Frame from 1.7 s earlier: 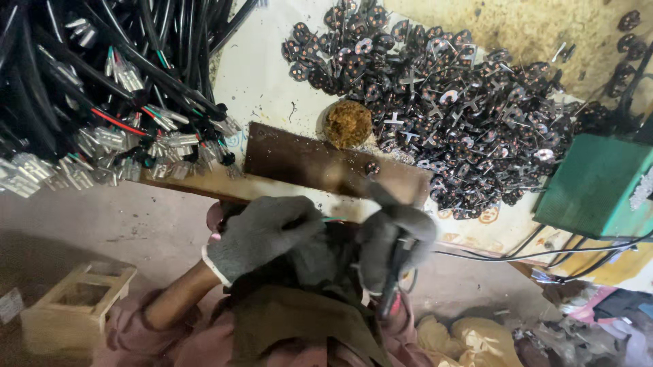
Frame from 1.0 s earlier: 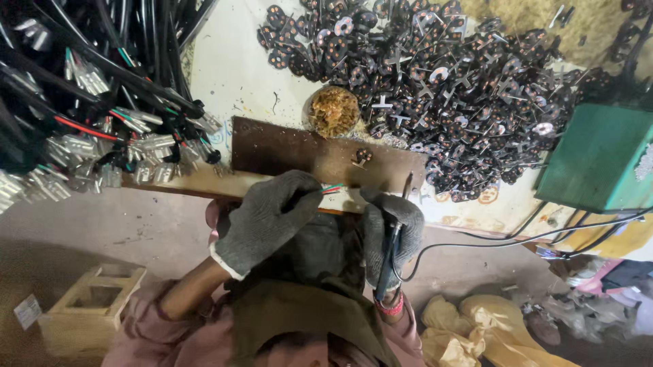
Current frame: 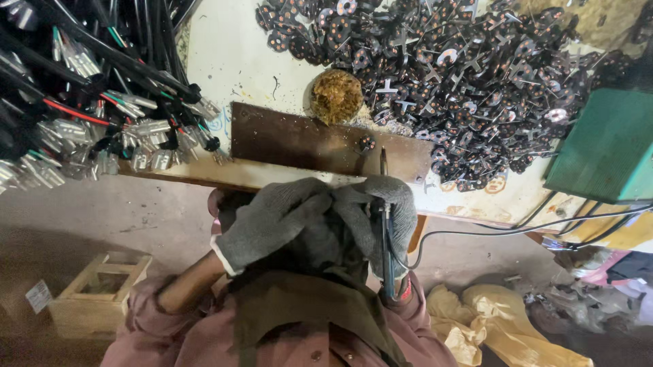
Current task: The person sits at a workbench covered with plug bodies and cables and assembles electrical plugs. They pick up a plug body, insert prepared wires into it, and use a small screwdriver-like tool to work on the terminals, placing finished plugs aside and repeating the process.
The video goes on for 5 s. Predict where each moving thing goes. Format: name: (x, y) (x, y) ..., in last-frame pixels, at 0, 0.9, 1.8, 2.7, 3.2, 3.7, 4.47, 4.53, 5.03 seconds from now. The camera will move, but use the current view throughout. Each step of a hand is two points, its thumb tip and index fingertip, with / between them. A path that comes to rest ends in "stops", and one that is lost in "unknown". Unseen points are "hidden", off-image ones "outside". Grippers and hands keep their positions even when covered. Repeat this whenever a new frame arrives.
blue-handled soldering iron: (387, 224) (393, 214) (367, 191) (371, 217) (372, 216) (371, 219) (373, 215) (375, 216) (381, 218)
black cable with red and green wires: (321, 196) (310, 194) (298, 165) (311, 172) stops
small black round plug body with metal contacts: (366, 144) (366, 144) (333, 152) stops
left hand: (322, 202)/(325, 196) (329, 194)/(327, 188) (313, 169)/(307, 160) (334, 166)/(327, 164) (335, 176)/(331, 165) (333, 183)/(332, 166) (334, 184)/(334, 165) stops
right hand: (371, 205)/(376, 185) (347, 195)/(377, 179) (339, 180)/(363, 165) (362, 208)/(364, 195) (358, 207)/(363, 193) (357, 210)/(363, 196) (356, 208)/(363, 195) (356, 209)/(364, 196) (378, 204)/(374, 193)

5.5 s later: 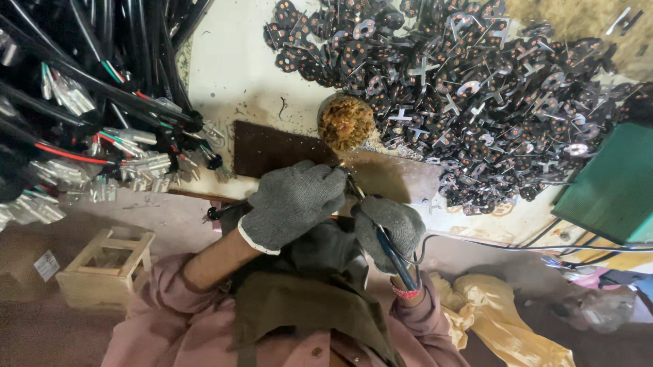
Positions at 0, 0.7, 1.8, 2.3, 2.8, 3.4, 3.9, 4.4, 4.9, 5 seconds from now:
blue-handled soldering iron: (380, 230) (407, 226) (369, 204) (370, 219) (364, 242) (394, 215) (396, 222) (398, 227) (368, 220) (371, 222)
black cable with red and green wires: (311, 189) (304, 185) (312, 186) (311, 187) (306, 194) (316, 190) (332, 200) (305, 149) (316, 200) (317, 203)
small black round plug body with metal contacts: (342, 167) (334, 173) hidden (338, 185) (325, 168) (321, 155) (340, 172) (295, 92) (335, 177) (337, 178)
left hand: (337, 199)/(335, 183) (323, 186)/(330, 177) (344, 195)/(329, 182) (321, 192)/(318, 187) (322, 195)/(324, 170) (328, 196)/(328, 191) (345, 199)/(345, 202) (321, 145)/(317, 134) (326, 210)/(328, 193) (323, 204)/(329, 188)
right hand: (371, 222)/(376, 208) (430, 209)/(411, 211) (355, 182)/(372, 175) (333, 204)/(355, 181) (344, 212)/(344, 198) (349, 198)/(389, 172) (364, 193)/(392, 194) (366, 196)/(402, 199) (356, 195)/(357, 182) (351, 194)/(359, 182)

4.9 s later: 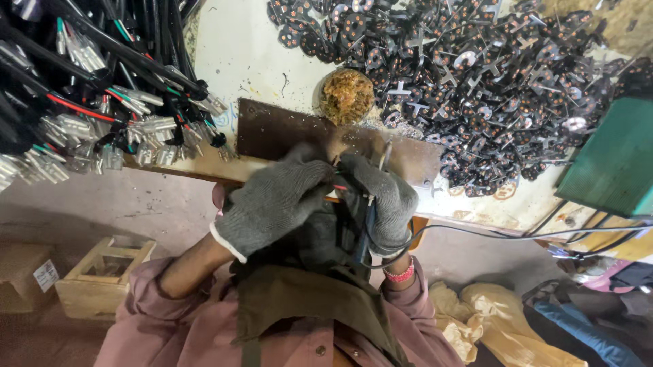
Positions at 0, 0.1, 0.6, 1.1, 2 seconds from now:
blue-handled soldering iron: (370, 205) (373, 206) (372, 203) (373, 202) (366, 229)
left hand: (328, 196)/(330, 179) (325, 188)/(331, 171) (336, 190)/(338, 176) (332, 183)/(328, 162) (332, 184)/(334, 165)
right hand: (357, 181)/(358, 167) (353, 180)/(360, 166) (339, 183)/(361, 165) (347, 184)/(363, 166) (343, 223)/(352, 204)

